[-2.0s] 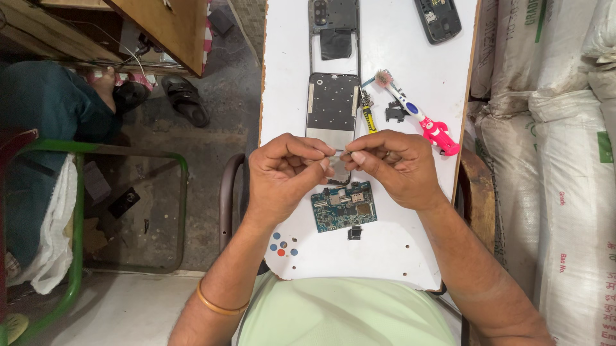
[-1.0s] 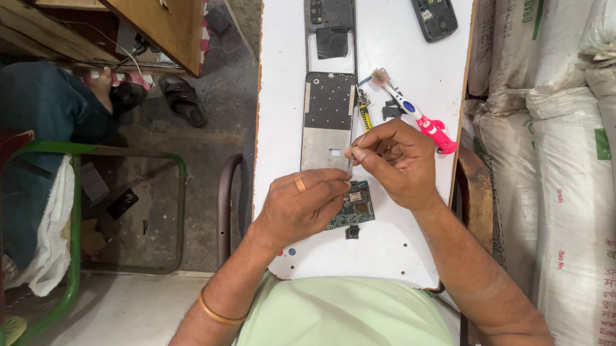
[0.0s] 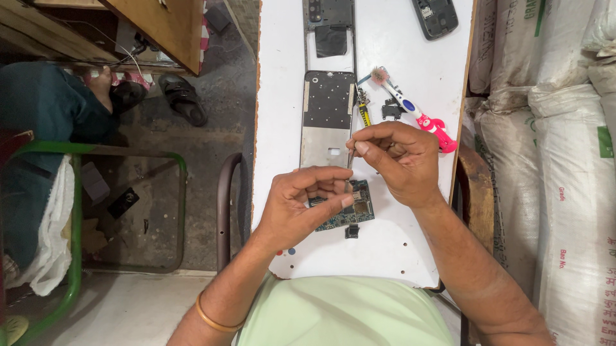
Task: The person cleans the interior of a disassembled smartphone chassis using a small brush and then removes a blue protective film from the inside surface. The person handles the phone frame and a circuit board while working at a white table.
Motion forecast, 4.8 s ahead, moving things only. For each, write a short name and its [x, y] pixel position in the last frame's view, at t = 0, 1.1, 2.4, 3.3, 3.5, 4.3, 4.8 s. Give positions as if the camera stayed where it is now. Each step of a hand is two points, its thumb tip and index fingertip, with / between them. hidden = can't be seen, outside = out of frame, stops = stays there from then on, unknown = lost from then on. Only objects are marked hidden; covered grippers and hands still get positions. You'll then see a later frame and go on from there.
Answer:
black and silver phone chassis: [326, 126] [326, 126] [326, 126] [326, 126] [326, 126] [324, 130] [304, 130]
small dark flex cable: [350, 160] [346, 166] [329, 173] [329, 175] [364, 157] [405, 184] hidden
left hand: [348, 201]/[351, 174] [338, 185]/[337, 175] [319, 166]/[323, 136] [316, 166]/[319, 135] [284, 142]/[283, 121] [307, 106]/[291, 103] [273, 105]/[270, 113]
right hand: [363, 145]/[359, 137] [353, 155]/[345, 146] [339, 181]/[336, 161] [338, 177]/[338, 167] [364, 164]/[365, 155] [432, 154]/[434, 146] [371, 169]/[385, 145]

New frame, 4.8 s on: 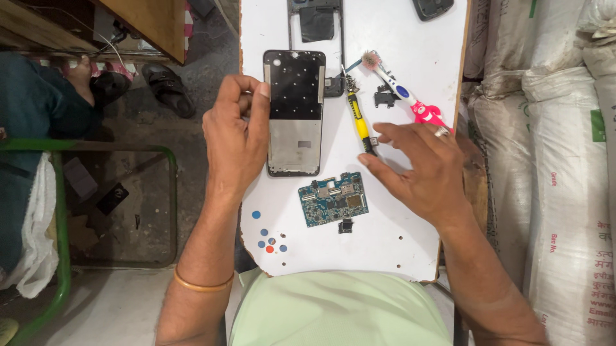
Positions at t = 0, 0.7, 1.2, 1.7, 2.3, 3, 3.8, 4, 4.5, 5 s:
black and silver phone chassis: [295, 115] [287, 124] [295, 138] [297, 140] [293, 142] [293, 144] [294, 143] [294, 141] [298, 146] [294, 140]
yellow and black screwdriver: [358, 117] [417, 143] [329, 175] [329, 181] [322, 179] [324, 175] [319, 180] [326, 180] [328, 175] [331, 177]
left hand: [261, 90]/[259, 98] [262, 110]/[266, 87] [267, 123]/[280, 108] [272, 126]/[282, 116] [261, 123]/[280, 114] [262, 123]/[281, 114] [259, 122]/[281, 114] [259, 123]/[278, 109] [267, 128]/[287, 121] [261, 120]/[281, 106]
right hand: [364, 155]/[379, 131] [428, 152]/[428, 139] [349, 182]/[338, 165] [337, 190]/[332, 170] [327, 187]/[324, 169] [325, 184]/[324, 166] [323, 184]/[320, 170] [328, 185]/[329, 167] [330, 180]/[327, 166] [332, 183]/[332, 167]

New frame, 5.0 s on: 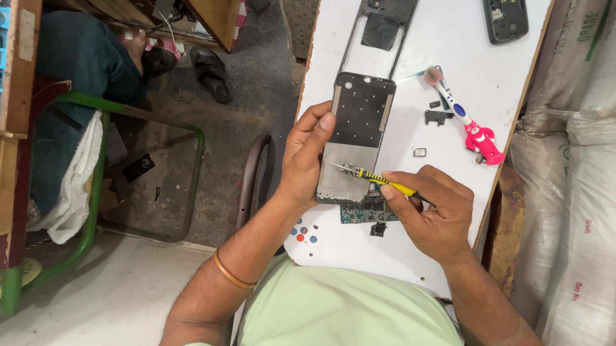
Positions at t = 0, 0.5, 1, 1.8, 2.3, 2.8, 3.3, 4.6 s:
black and silver phone chassis: [355, 140] [353, 139] [356, 146] [363, 155] [361, 151] [363, 151] [358, 143] [432, 131]
yellow and black screwdriver: [387, 183] [378, 182] [380, 175] [374, 189] [386, 174] [374, 192] [428, 152] hidden
thin bent flex strip with pale end: hidden hidden hidden hidden hidden hidden [330, 183] [384, 159]
left hand: [328, 116]/[346, 106] [321, 115]/[343, 96] [330, 119]/[353, 103] [340, 122]/[363, 110] [338, 119]/[362, 106] [340, 118]/[360, 104] [332, 118]/[349, 98] [366, 172]/[363, 160]
right hand: [385, 189]/[389, 173] [376, 187]/[377, 171] [383, 181]/[378, 171] [377, 195]/[372, 181] [387, 182]/[386, 169] [375, 205]/[372, 190] [440, 167]/[434, 151] [436, 159]/[428, 165]

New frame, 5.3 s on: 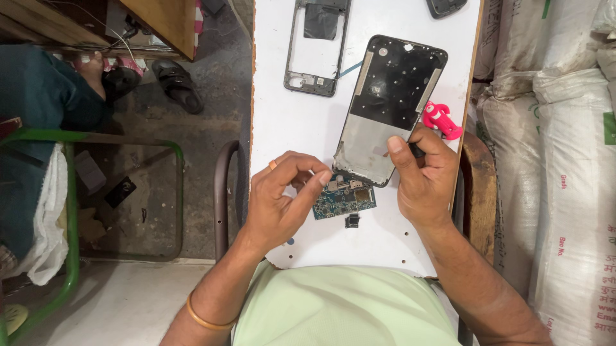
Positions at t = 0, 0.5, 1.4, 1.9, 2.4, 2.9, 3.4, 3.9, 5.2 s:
black and silver phone chassis: [387, 115] [371, 129] [395, 118] [399, 116] [361, 139] [352, 138] [352, 139] [352, 139] [361, 146]
yellow and black screwdriver: hidden hidden hidden hidden hidden hidden [387, 139] [387, 138] [401, 55]
thin bent flex strip with pale end: [332, 165] [317, 173] [290, 126] [273, 97] [273, 97] [273, 97] [273, 97] hidden hidden
left hand: [325, 175]/[325, 172] [306, 178]/[309, 184] [279, 145]/[280, 133] [231, 128]/[232, 133] [326, 156]/[332, 131] [320, 152]/[328, 132] [321, 153]/[328, 135] [320, 151]/[328, 130] [334, 168]/[338, 143]
right hand: [394, 143]/[394, 157] [379, 150]/[380, 164] [400, 146]/[402, 160] [406, 148]/[402, 154] [393, 145]/[384, 169] [394, 146]/[371, 161] [391, 147]/[372, 158] [389, 149]/[369, 155] [341, 155]/[367, 76]

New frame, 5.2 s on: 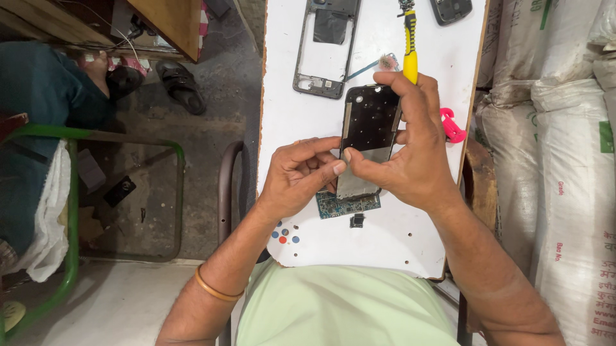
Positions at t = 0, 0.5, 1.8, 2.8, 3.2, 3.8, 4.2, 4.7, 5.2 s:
black and silver phone chassis: [368, 144] [363, 143] [352, 134] [346, 131] [359, 144] [364, 152] [356, 142] [317, 145] [320, 134]
yellow and black screwdriver: [410, 56] [400, 55] [385, 102] [380, 99] [410, 54] [394, 52] [391, 51] [359, 73] [367, 78]
left hand: [340, 166]/[344, 142] [333, 158]/[340, 134] [327, 152]/[328, 131] [319, 144]/[327, 129] [330, 154]/[337, 136] [332, 158]/[338, 140] [323, 145]/[332, 130] [306, 139]/[353, 149] [273, 114]/[353, 135]
right hand: [348, 152]/[377, 76] [364, 130]/[379, 68] [373, 129]/[366, 129] [384, 121]/[369, 123] [403, 100]/[393, 87] [380, 101]/[381, 88] [378, 109]/[375, 79] [356, 118]/[353, 108] [368, 107]/[367, 117]

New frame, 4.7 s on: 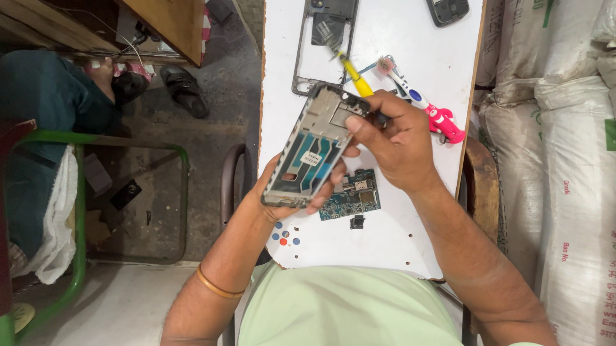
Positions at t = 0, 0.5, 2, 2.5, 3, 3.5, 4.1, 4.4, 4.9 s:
black and silver phone chassis: [315, 148] [318, 137] [292, 129] [293, 131] [295, 133] [299, 142] [295, 135] [296, 136] [299, 138]
yellow and black screwdriver: [355, 77] [362, 81] [362, 125] [346, 138] [350, 134] [355, 127] [369, 119] [354, 126] [352, 131]
left hand: [305, 142]/[351, 151] [272, 118]/[350, 138] [251, 130]/[316, 123] [253, 130]/[317, 128] [255, 131]/[318, 134] [260, 135]/[329, 142] [255, 127]/[323, 133] [256, 127]/[325, 133] [262, 131]/[328, 136]
right hand: [352, 120]/[350, 111] [364, 109]/[364, 120] [389, 144]/[374, 115] [365, 145]/[354, 129] [371, 138]/[356, 124] [379, 128]/[360, 118] [400, 125]/[378, 114] [379, 130]/[362, 118] [378, 134]/[358, 121]

